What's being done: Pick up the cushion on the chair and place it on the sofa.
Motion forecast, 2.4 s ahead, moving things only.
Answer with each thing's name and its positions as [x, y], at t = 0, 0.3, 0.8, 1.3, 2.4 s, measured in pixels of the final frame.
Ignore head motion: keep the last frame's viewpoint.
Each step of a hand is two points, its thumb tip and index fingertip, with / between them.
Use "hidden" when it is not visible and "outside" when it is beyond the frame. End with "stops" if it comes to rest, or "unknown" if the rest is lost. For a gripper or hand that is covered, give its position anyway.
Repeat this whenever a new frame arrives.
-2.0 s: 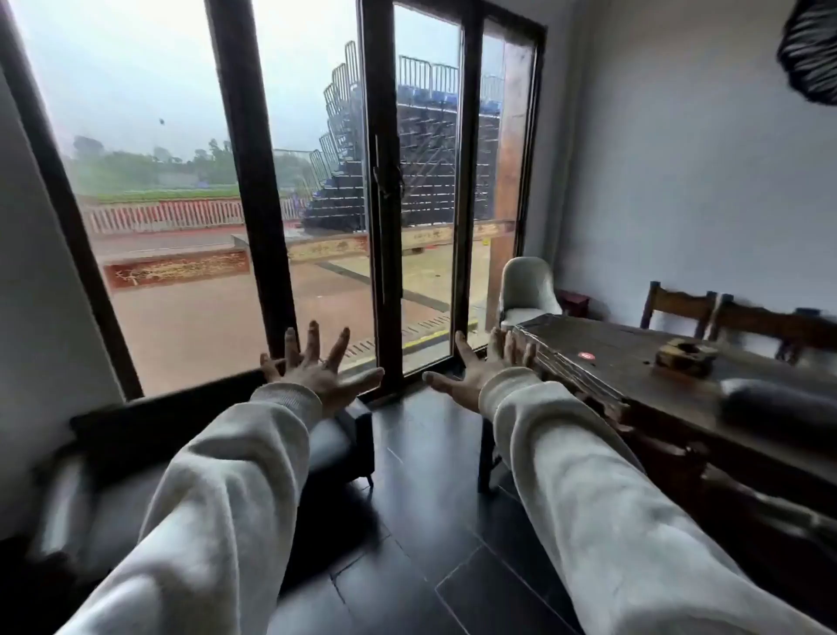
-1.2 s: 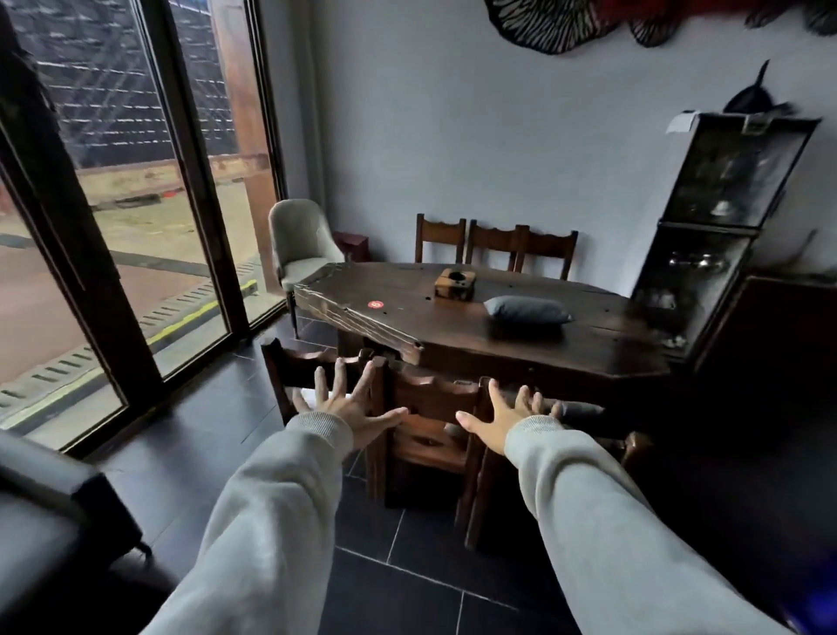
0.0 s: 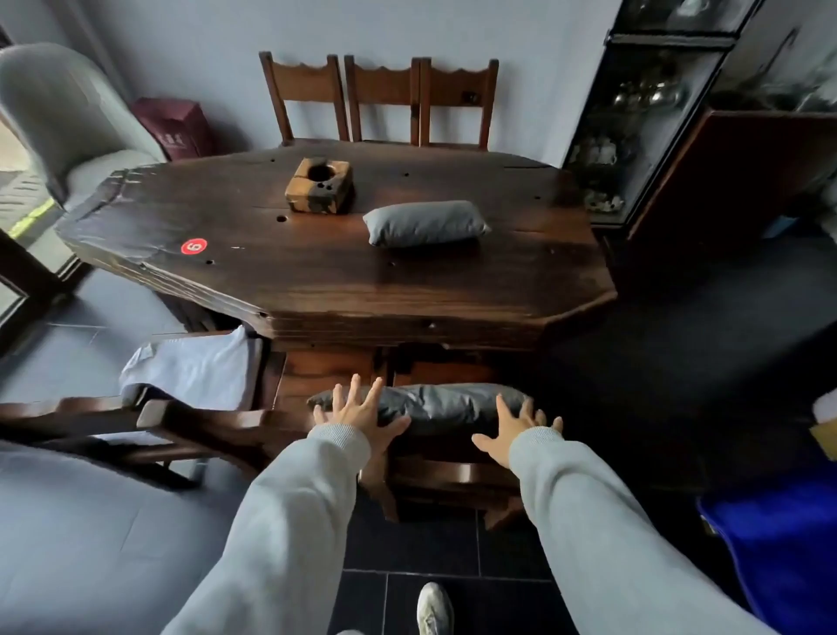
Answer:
large dark gray cushion: [425, 407] [425, 407] [421, 410] [418, 419] [364, 385]
left hand: [408, 416]/[379, 377] [385, 392]/[364, 377] [369, 388]/[348, 394] [366, 385]/[342, 392] [227, 413]/[142, 388]
right hand: [475, 433]/[501, 393] [490, 414]/[514, 392] [482, 385]/[504, 389] [473, 392]/[500, 395] [480, 358]/[527, 301]

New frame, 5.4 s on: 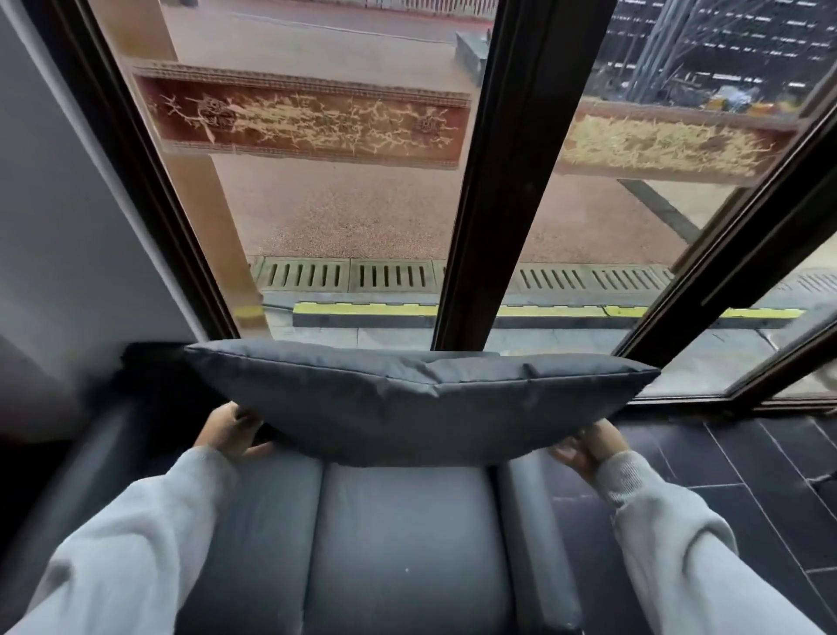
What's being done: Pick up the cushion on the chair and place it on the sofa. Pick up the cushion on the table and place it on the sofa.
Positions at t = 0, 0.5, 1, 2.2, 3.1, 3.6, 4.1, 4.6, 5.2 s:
large dark gray cushion: hidden [427, 373] [413, 393] [413, 390] hidden hidden hidden hidden hidden

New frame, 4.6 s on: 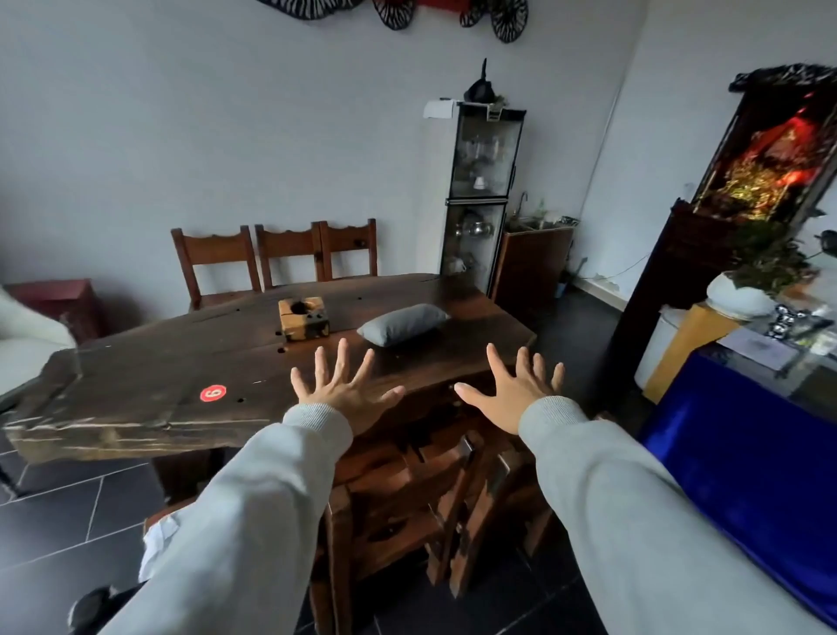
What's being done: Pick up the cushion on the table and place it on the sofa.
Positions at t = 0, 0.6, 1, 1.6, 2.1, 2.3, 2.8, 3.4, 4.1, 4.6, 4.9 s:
small oblong gray cushion: [403, 325] [403, 325] [403, 325] [403, 325] [403, 325] [409, 322] [407, 319] [414, 300] [276, 391] hidden hidden
left hand: [402, 388]/[371, 348] [453, 340]/[421, 319] [455, 326]/[422, 313] [405, 340]/[388, 310] [378, 352]/[374, 318] [383, 352]/[373, 315] [378, 320]/[372, 320] [378, 284]/[379, 288] [160, 453]/[143, 495] unknown
right hand: [460, 381]/[492, 344] [497, 327]/[514, 307] [496, 314]/[505, 302] [457, 323]/[467, 313] [433, 329]/[443, 311] [435, 331]/[447, 309] [436, 305]/[439, 303] [444, 287]/[456, 293] [328, 311]/[314, 330] unknown

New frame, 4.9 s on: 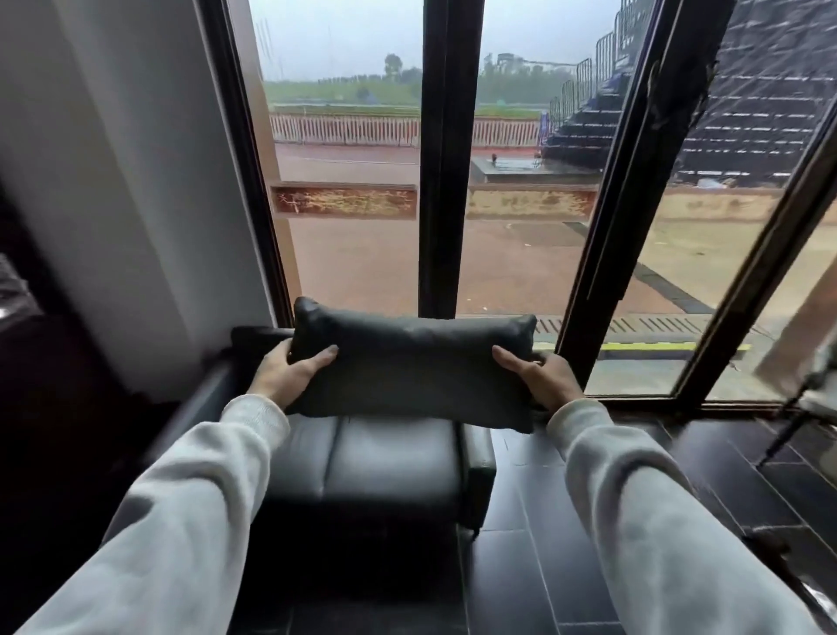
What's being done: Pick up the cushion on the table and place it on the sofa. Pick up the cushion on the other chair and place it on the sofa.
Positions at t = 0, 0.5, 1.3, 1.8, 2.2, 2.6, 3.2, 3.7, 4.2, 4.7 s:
small oblong gray cushion: [412, 368] [395, 311] [413, 323] [429, 384] [442, 414] [448, 421] [428, 398] hidden hidden hidden
left hand: [337, 346]/[322, 349] [346, 305]/[339, 306] [388, 304]/[385, 303] [424, 357]/[426, 359] [440, 387]/[441, 386] [446, 394]/[450, 394] [442, 385]/[460, 374] [395, 415]/[468, 412] unknown
right hand: [493, 351]/[506, 364] [442, 299]/[455, 308] [440, 336]/[455, 346] [442, 406]/[449, 419] [454, 442]/[456, 449] [455, 443]/[458, 456] [450, 401]/[480, 413] [404, 455]/[449, 523] unknown

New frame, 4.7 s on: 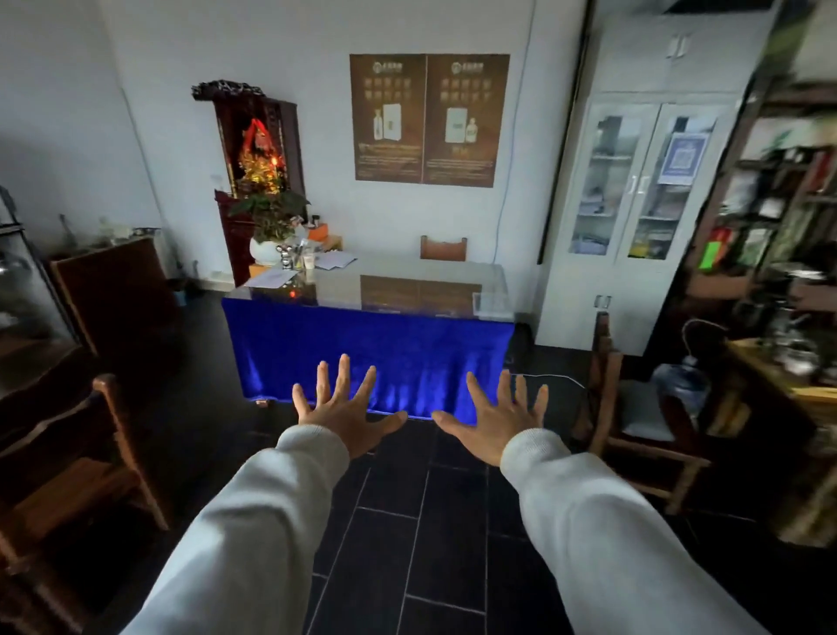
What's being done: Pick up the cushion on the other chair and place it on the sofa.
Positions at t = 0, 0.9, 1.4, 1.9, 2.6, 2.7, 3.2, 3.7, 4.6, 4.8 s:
small oblong gray cushion: [642, 411] [642, 411] [642, 411] [642, 411] [642, 411] [644, 411] [656, 417] [797, 419] outside outside
left hand: [408, 410]/[372, 364] [671, 352]/[653, 322] [682, 347]/[668, 323] [669, 343]/[661, 330] [655, 371]/[652, 365] [653, 378]/[650, 371] [677, 383]/[661, 383] [802, 366]/[791, 385] outside outside
right hand: [433, 411]/[472, 371] [689, 343]/[727, 342] [709, 343]/[738, 347] [690, 354]/[711, 368] [660, 402]/[675, 423] [659, 409]/[675, 430] [681, 421]/[691, 449] outside/[826, 458] outside outside

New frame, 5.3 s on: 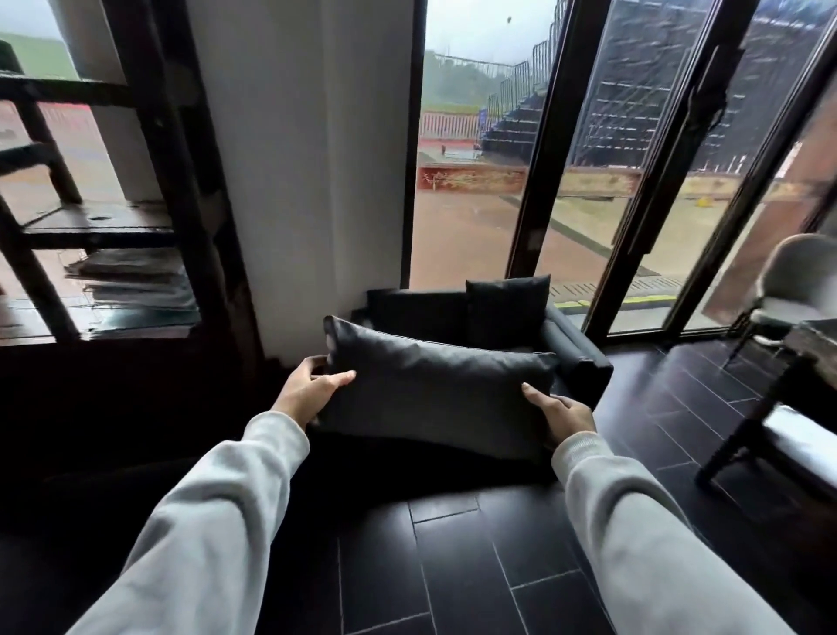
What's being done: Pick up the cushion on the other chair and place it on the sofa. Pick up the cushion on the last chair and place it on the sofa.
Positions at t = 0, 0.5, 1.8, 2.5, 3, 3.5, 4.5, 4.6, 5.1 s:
small oblong gray cushion: [435, 391] [471, 324] [430, 277] [394, 343] [393, 346] [400, 317] hidden hidden hidden
left hand: [355, 369]/[338, 359] [422, 308]/[407, 305] [396, 282]/[393, 294] [386, 374]/[385, 384] [386, 376]/[387, 393] [378, 355]/[356, 381] outside outside unknown
right hand: [520, 386]/[528, 400] [529, 310]/[531, 327] [445, 256]/[452, 274] [381, 335]/[382, 340] [381, 338]/[383, 339] [374, 342]/[354, 333] [150, 604]/outside outside unknown

